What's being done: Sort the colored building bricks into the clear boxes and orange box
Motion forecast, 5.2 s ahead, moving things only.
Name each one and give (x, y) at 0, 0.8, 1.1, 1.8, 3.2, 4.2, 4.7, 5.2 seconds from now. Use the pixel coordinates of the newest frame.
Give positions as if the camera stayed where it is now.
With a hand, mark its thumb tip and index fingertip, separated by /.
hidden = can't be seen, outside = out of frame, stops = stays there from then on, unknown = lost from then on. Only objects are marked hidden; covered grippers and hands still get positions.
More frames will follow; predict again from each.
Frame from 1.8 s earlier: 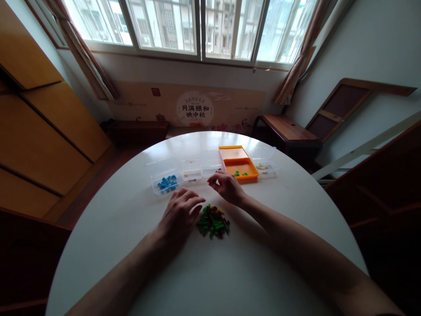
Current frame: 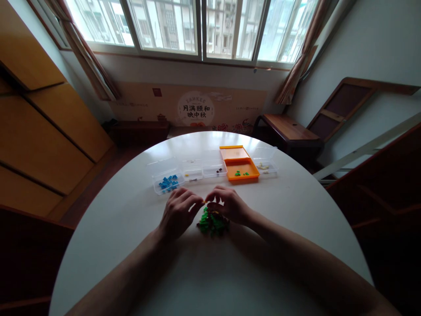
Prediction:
small yellow brick: (206, 202) (193, 170) (198, 174) stops
small green brick: hidden hidden hidden hidden (206, 205) (241, 172) hidden hidden
right hand: (209, 205)/(208, 204) (194, 169)/(195, 170) (207, 175)/(206, 176) (220, 205)/(212, 208) (206, 206)/(207, 206) (241, 172)/(238, 169) (223, 190)/(219, 189) (208, 206)/(205, 206)

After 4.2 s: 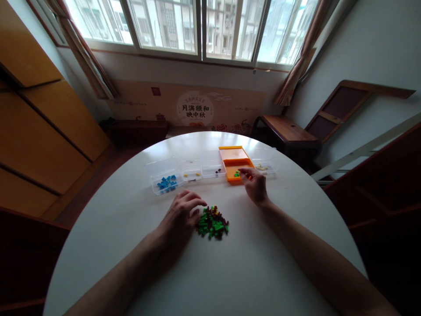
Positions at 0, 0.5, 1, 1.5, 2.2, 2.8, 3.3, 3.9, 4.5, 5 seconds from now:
small green brick: hidden hidden (205, 206) (243, 172) hidden hidden hidden hidden hidden hidden
small brown brick: hidden hidden hidden hidden hidden hidden (207, 205) (215, 183) (211, 166) (211, 166)
left hand: (198, 209)/(207, 208) (204, 209)/(205, 211) (204, 205)/(204, 206) (205, 206)/(202, 206) (202, 209)/(210, 209) (207, 208)/(207, 211) (206, 204)/(206, 205) (203, 205)/(201, 206) (199, 206)/(203, 208) (203, 209)/(206, 212)
right hand: (241, 173)/(238, 170) (222, 191)/(218, 190) (207, 207)/(204, 207) (241, 170)/(242, 169) (236, 178)/(233, 175) (220, 199)/(217, 197) (209, 209)/(207, 209) (216, 185)/(214, 185) (220, 173)/(217, 172) (220, 188)/(216, 188)

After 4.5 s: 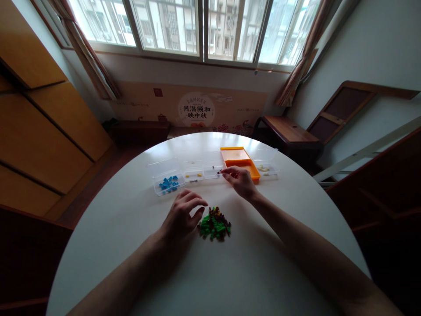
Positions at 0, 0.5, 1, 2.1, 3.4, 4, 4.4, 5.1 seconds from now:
small brown brick: hidden hidden (208, 205) (213, 167) stops
small green brick: hidden hidden hidden hidden (210, 208) (242, 175) (246, 172) hidden
left hand: (203, 207)/(207, 209) (207, 210)/(209, 213) (208, 205)/(207, 206) (199, 215)/(206, 216) (206, 207)/(206, 210) (203, 204)/(205, 204) (202, 204)/(205, 204) (208, 218)/(212, 218)
right hand: (224, 174)/(221, 173) (223, 189)/(219, 189) (210, 206)/(208, 209) (224, 172)/(223, 172) (213, 209)/(211, 210) (242, 173)/(241, 173) (246, 171)/(243, 169) (236, 180)/(233, 180)

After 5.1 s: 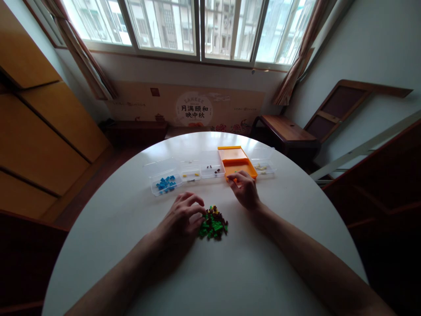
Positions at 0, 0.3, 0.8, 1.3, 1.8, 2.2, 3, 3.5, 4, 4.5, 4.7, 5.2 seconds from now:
small green brick: hidden hidden hidden (205, 216) (205, 205) (205, 204) (244, 166) hidden hidden hidden hidden hidden
small green brick: hidden hidden hidden hidden hidden hidden (200, 215) (200, 215) (202, 212) (203, 209) (204, 205) (212, 198)
left hand: (201, 217)/(206, 218) (201, 216)/(206, 218) (204, 217)/(207, 219) (205, 214)/(206, 217) (205, 202)/(204, 206) (203, 202)/(205, 205) (196, 204)/(201, 203) (198, 214)/(200, 216) (200, 213)/(203, 215) (203, 209)/(202, 212) (202, 204)/(201, 207) (204, 205)/(202, 207)
right hand: (230, 179)/(227, 179) (227, 182)/(224, 182) (224, 184)/(221, 186) (220, 189)/(216, 190) (201, 213)/(207, 208) (204, 209)/(208, 207) (244, 166)/(241, 163) (235, 175)/(232, 173) (230, 180)/(226, 180) (220, 190)/(217, 191) (209, 208)/(208, 205) (214, 197)/(214, 200)

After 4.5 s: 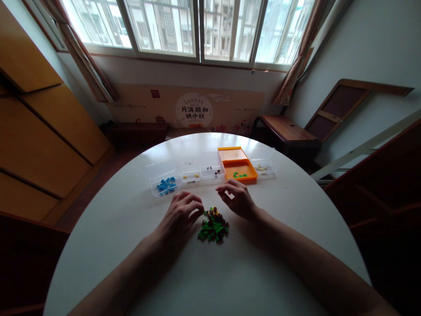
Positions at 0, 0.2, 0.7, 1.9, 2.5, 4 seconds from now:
small green brick: (203, 212) (204, 207) (212, 200) (236, 175) hidden hidden
small green brick: hidden hidden hidden hidden (205, 212) (242, 171)
right hand: (220, 192)/(217, 193) (209, 210)/(208, 207) (214, 199)/(214, 202) (238, 175)/(236, 175) (235, 177)/(232, 178) (242, 169)/(239, 169)

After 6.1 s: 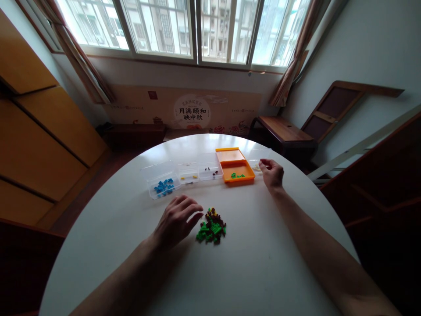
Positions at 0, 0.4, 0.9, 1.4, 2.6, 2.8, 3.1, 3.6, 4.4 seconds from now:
dark brown brick: hidden hidden hidden hidden hidden hidden (206, 210) (208, 198) (216, 168)
left hand: (201, 214)/(201, 214) (208, 226)/(202, 219) (207, 241)/(191, 227) (201, 218)/(189, 220) (206, 222)/(209, 221) (205, 215)/(206, 217) (203, 208)/(204, 211) (199, 204)/(198, 207) (196, 206)/(196, 209)
right hand: (260, 161)/(260, 160) (259, 161)/(259, 161) (229, 249)/(233, 225) (221, 246)/(227, 228) (212, 242)/(223, 227) (212, 223)/(219, 215) (209, 213)/(211, 212) (210, 202)/(212, 203) (216, 168)/(216, 168)

